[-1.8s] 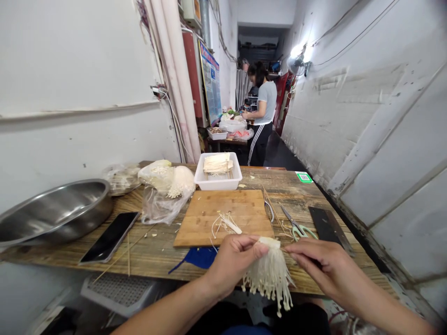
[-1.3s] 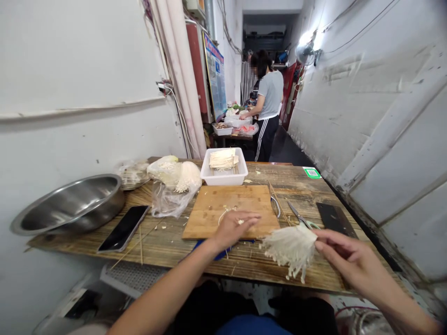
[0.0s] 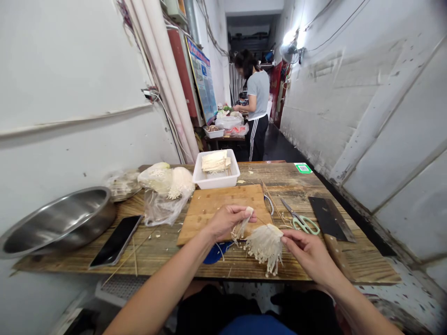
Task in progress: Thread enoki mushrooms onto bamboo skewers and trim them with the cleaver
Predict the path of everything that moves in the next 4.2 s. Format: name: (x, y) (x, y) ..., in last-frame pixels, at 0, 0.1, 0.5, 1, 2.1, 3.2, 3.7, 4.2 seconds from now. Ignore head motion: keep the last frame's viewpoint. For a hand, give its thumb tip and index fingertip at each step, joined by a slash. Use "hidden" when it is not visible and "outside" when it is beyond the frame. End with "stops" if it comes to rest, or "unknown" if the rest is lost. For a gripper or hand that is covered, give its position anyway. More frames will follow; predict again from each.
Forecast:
enoki mushroom fan on a bamboo skewer: (267, 244) (267, 243) (268, 243) (269, 244) (239, 216) (213, 158) stops
left hand: (253, 214)/(255, 214) (254, 214)/(255, 215) (255, 215)/(257, 216) (258, 218)/(259, 220) (241, 203)/(242, 207) (206, 219)/(214, 218) (209, 221)/(213, 219) (226, 251)/(235, 246)
right hand: (281, 238)/(273, 237) (280, 238)/(273, 236) (281, 238)/(274, 236) (282, 239)/(273, 237) (278, 214)/(272, 216) (211, 152)/(214, 153) (234, 203)/(233, 206) (240, 253)/(241, 256)

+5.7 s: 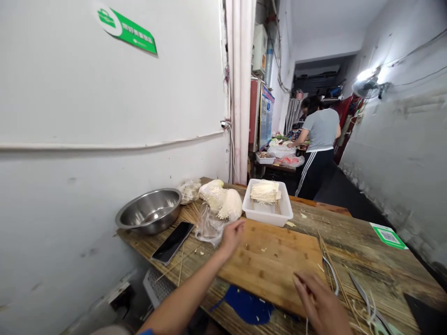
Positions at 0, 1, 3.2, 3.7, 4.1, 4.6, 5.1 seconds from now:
large block of enoki mushrooms: (217, 198) hidden hidden (199, 191) (221, 205) (280, 246) (295, 256)
right hand: (296, 284)/(290, 275) (231, 181)/(232, 184) (217, 176)/(219, 173) (218, 182)/(222, 177) (227, 208)/(240, 194) (291, 239)/(289, 242) (351, 299)/(356, 286)

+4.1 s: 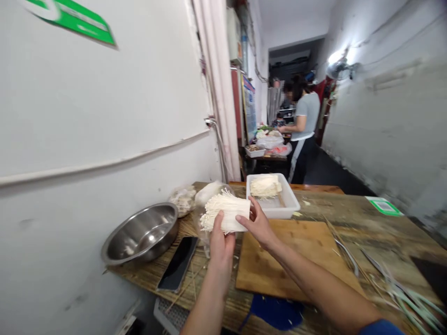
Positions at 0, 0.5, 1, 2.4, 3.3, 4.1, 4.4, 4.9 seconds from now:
large block of enoki mushrooms: (227, 213) (299, 242) (320, 251) (307, 245) stops
cleaver with wooden handle: (433, 274) (433, 274) (433, 274) (351, 267) (357, 273) (357, 275) (351, 268) (341, 261)
left hand: (221, 212)/(222, 205) (282, 238)/(290, 240) (332, 243)/(323, 224) (323, 238)/(313, 222) (317, 239)/(314, 222) (318, 241)/(318, 224) (317, 241)/(316, 223) (319, 240)/(313, 223)
right hand: (237, 216)/(246, 196) (307, 233)/(303, 235) (379, 280)/(378, 265) (376, 286)/(385, 296) (381, 291)/(386, 303) (375, 294)/(382, 302) (367, 287)/(375, 294) (354, 282)/(362, 293)

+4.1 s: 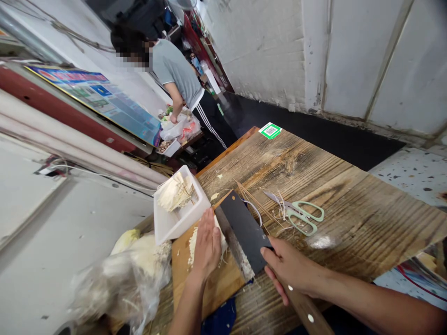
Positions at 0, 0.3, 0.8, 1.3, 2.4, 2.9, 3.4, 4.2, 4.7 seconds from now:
cleaver with wooden handle: (247, 240) (243, 236) (237, 233) (241, 249) (170, 261) (245, 292) (286, 276) (250, 242) (247, 239)
flat slab of enoki mushrooms: hidden hidden hidden hidden (144, 277) (198, 317) (246, 280) (246, 293) (246, 293)
left hand: (216, 229)/(212, 209) (216, 228)/(211, 209) (216, 227)/(210, 210) (217, 228)/(212, 209) (164, 251)/(150, 221) (241, 271)/(202, 245) (272, 244)/(249, 224) (211, 227)/(207, 211) (217, 228)/(214, 211)
right hand: (258, 251)/(262, 256) (253, 247)/(257, 251) (247, 248)/(252, 257) (246, 257)/(249, 267) (177, 307)/(185, 292) outside/(261, 326) (297, 292)/(303, 288) (260, 254)/(268, 255) (258, 253)/(263, 255)

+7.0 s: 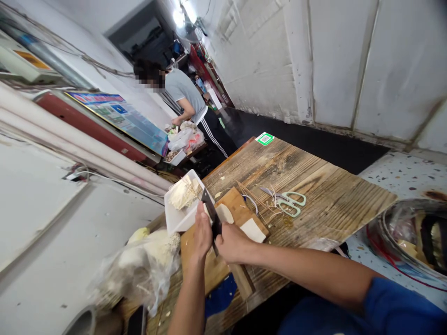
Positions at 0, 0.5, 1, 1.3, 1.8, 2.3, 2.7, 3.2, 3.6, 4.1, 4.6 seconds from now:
cleaver with wooden handle: (213, 218) (202, 231) (226, 244) (240, 251) (282, 239) (293, 215) (262, 247) (262, 249) (259, 235) (245, 223) (244, 223)
flat slab of enoki mushrooms: (205, 221) (184, 235) (183, 255) (211, 258) (233, 258) (233, 246) (232, 250) (230, 254) stops
left hand: (204, 214)/(202, 202) (193, 221)/(187, 207) (201, 244)/(181, 223) (237, 244)/(217, 222) (263, 262)/(245, 229) (265, 236)/(240, 218) (226, 247)/(233, 232) (202, 258)/(206, 251) (209, 221)/(206, 207) (220, 213)/(218, 202) (220, 213)/(218, 203)
right hand: (216, 243)/(217, 242) (209, 250)/(207, 254) unknown

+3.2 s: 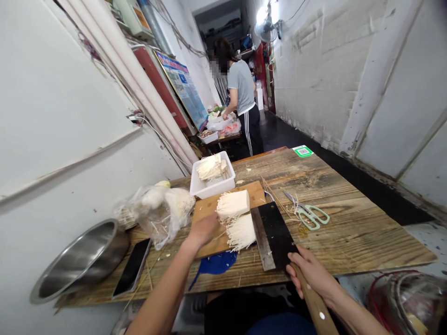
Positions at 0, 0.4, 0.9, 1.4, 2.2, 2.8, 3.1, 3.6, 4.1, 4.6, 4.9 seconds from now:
cleaver with wooden handle: (275, 241) (278, 227) (266, 212) (266, 213) (265, 212) (266, 214) (267, 215) (267, 216) (267, 216) (265, 215) (262, 210)
left hand: (214, 224)/(218, 221) (235, 197)/(234, 185) (244, 195)/(243, 187) (243, 196)/(242, 187) (245, 196)/(247, 188) stops
right hand: (285, 253)/(290, 255) (285, 242)/(289, 246) (270, 226)/(272, 225) (271, 227)/(271, 226) (268, 228)/(268, 225) (271, 229)/(271, 226) (272, 230)/(271, 227) (274, 231)/(273, 228) (273, 233)/(273, 228) (270, 230)/(270, 228) (265, 227)/(266, 225)

